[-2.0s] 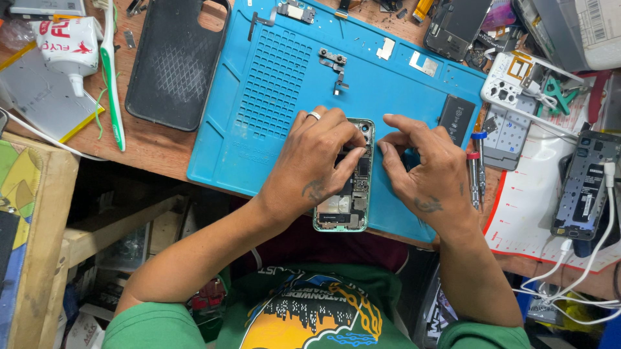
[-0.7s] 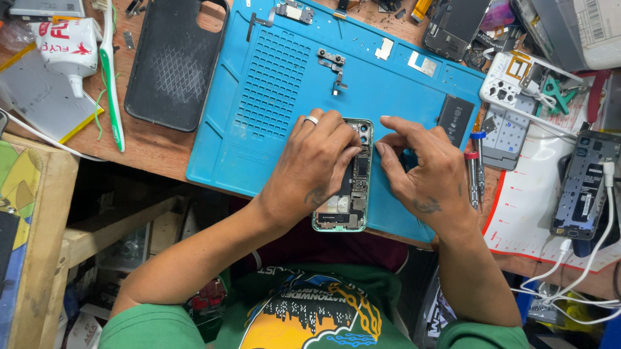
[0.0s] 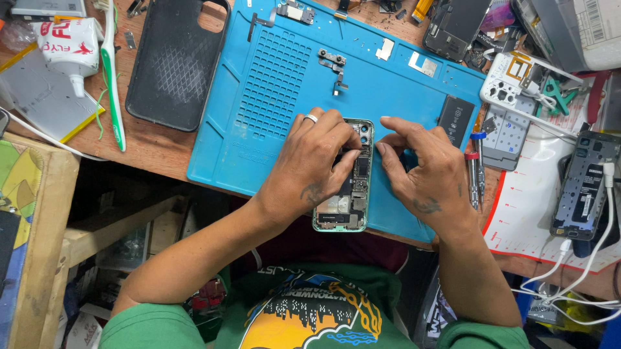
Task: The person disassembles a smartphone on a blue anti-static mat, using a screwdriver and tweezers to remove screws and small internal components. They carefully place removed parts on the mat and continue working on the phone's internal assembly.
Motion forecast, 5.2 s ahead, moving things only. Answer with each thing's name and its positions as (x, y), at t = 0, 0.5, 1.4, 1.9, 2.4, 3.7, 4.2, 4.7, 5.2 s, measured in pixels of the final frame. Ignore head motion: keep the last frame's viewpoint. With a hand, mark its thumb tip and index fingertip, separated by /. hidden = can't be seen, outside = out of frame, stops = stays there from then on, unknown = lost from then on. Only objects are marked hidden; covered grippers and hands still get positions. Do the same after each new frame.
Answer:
left hand: (357, 159)/(354, 149) (356, 161)/(353, 146) (354, 156)/(353, 144) (358, 153)/(352, 146) (364, 148)/(355, 146) (373, 143)/(357, 151) (360, 151)/(361, 148) (341, 146)/(349, 128) (330, 138)/(335, 112)
right hand: (381, 149)/(385, 120) (381, 149)/(385, 121) (379, 151)/(385, 122) (378, 152)/(384, 121) (378, 150)/(383, 121) (384, 151)/(388, 121) (369, 152)/(367, 134) (375, 164)/(378, 136) (375, 163)/(383, 134)

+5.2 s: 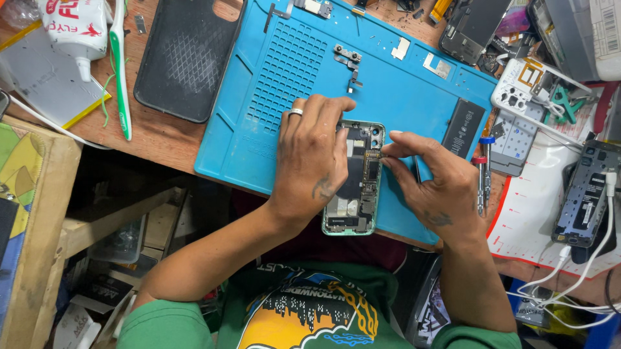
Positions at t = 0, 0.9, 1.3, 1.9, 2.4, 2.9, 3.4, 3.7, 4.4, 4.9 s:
opened green smartphone: (353, 178) (369, 189) (368, 189) (360, 180) (361, 178) stops
metal tweezers: (417, 173) (417, 173) (417, 173) (417, 173) (426, 184) (452, 165) (445, 120) (441, 114) (423, 97) (418, 94)
left hand: (343, 135)/(350, 108) (367, 140)/(365, 116) (365, 140)/(363, 119) (362, 142)/(358, 127) (377, 157)/(370, 150) stops
right hand: (386, 161)/(397, 133) (393, 174)/(428, 133) (383, 173)/(410, 133) (418, 150)/(433, 127) (423, 169)/(435, 151) (446, 173)/(447, 155) (444, 119)/(441, 109) (442, 110)/(438, 100) (418, 92)/(411, 83) (411, 88)/(403, 74)

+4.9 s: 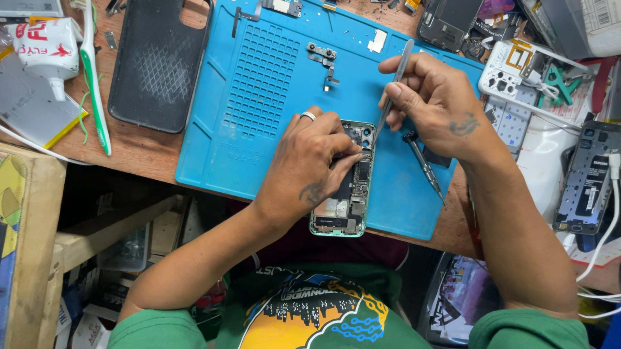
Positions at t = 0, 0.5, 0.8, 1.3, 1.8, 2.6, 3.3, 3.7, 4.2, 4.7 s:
metal tweezers: (394, 91) (395, 92) (394, 93) (588, 66) outside outside outside outside outside outside
tiny thin metal bracket: hidden hidden (366, 156) (381, 132) (452, 60) (453, 56) stops
left hand: (361, 158)/(353, 154) (362, 162)/(354, 152) (364, 161)/(359, 151) (380, 137)/(371, 131) (451, 57)/(445, 48) (439, 24)/(444, 23) (529, 124)/(505, 131) (513, 140)/(485, 140) (467, 162)/(448, 169) (481, 181)/(465, 174)
right hand: (390, 85)/(383, 71) (391, 85)/(384, 69) (392, 85)/(384, 69) (591, 63)/(598, 40) outside outside outside (594, 107)/(589, 86) outside (601, 109)/(601, 81)

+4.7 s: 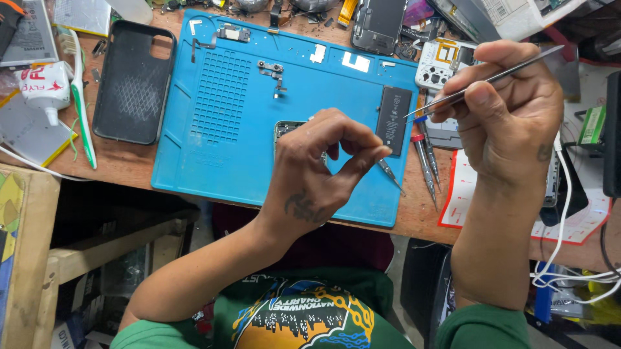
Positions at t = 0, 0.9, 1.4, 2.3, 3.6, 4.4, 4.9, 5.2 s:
metal tweezers: (483, 81) (403, 101) (384, 123) (390, 169) (375, 193) (379, 174) (379, 170) (386, 165)
left hand: (386, 152)/(372, 148) (303, 218)/(296, 211) (312, 212)/(309, 192) (316, 235)/(313, 194) (318, 231)/(315, 200) stops
right hand: (484, 84)/(486, 63) (385, 110)/(384, 108) (362, 142)/(362, 123) (361, 179)/(372, 166) (347, 196)/(357, 181) (357, 182)/(362, 171) (357, 177)/(365, 167) (369, 168)/(376, 158)

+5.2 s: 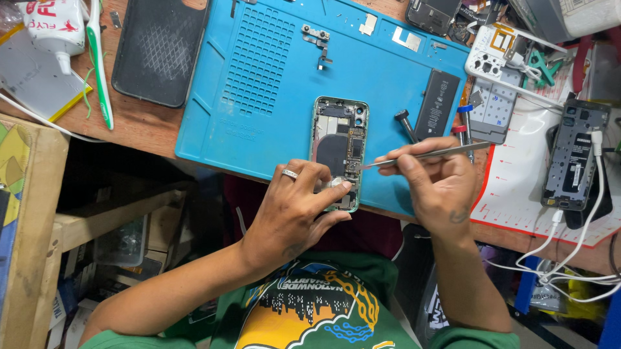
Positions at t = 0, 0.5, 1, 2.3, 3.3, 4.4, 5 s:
metal tweezers: (426, 155) (547, 73) (540, 40) (496, 134) (417, 163) (401, 151) (403, 158)
small gray metal clip: (363, 167) (455, 75) (461, 48) (453, 56) stops
left hand: (346, 220)/(347, 186) (347, 220)/(348, 184) (348, 219)/(348, 185) (348, 222)/(348, 185) (345, 213)/(333, 171) (343, 212)/(351, 189) (344, 213)/(352, 190)
right hand: (406, 157)/(414, 147) (512, 65)/(532, 59) (508, 32)/(524, 29) (447, 134)/(462, 118) (412, 177)/(417, 157) (405, 167)/(391, 153) (374, 165)/(345, 159)

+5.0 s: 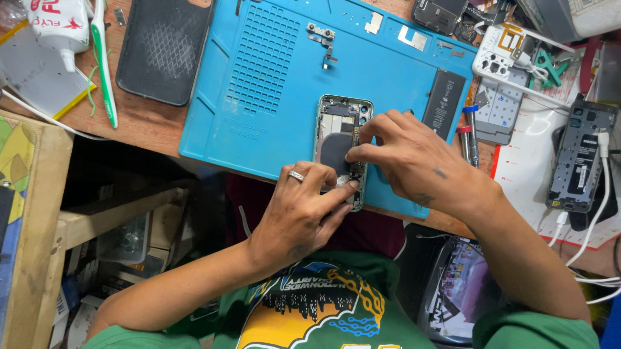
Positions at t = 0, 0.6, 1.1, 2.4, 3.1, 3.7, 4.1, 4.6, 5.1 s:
metal tweezers: (406, 154) (406, 160) (426, 166) (414, 172) (412, 171) (415, 174) (412, 173) (417, 171) (418, 167)
left hand: (347, 209)/(356, 186) (344, 208)/(353, 184) (346, 208)/(355, 183) (352, 221)/(356, 185) stops
right hand: (377, 161)/(349, 155) (407, 178)/(421, 171) (415, 181)/(440, 148) (389, 178)/(397, 171) (389, 177)/(397, 172) (394, 178)/(402, 173) (392, 178)/(401, 172) (393, 177)/(402, 169) (392, 176)/(399, 167)

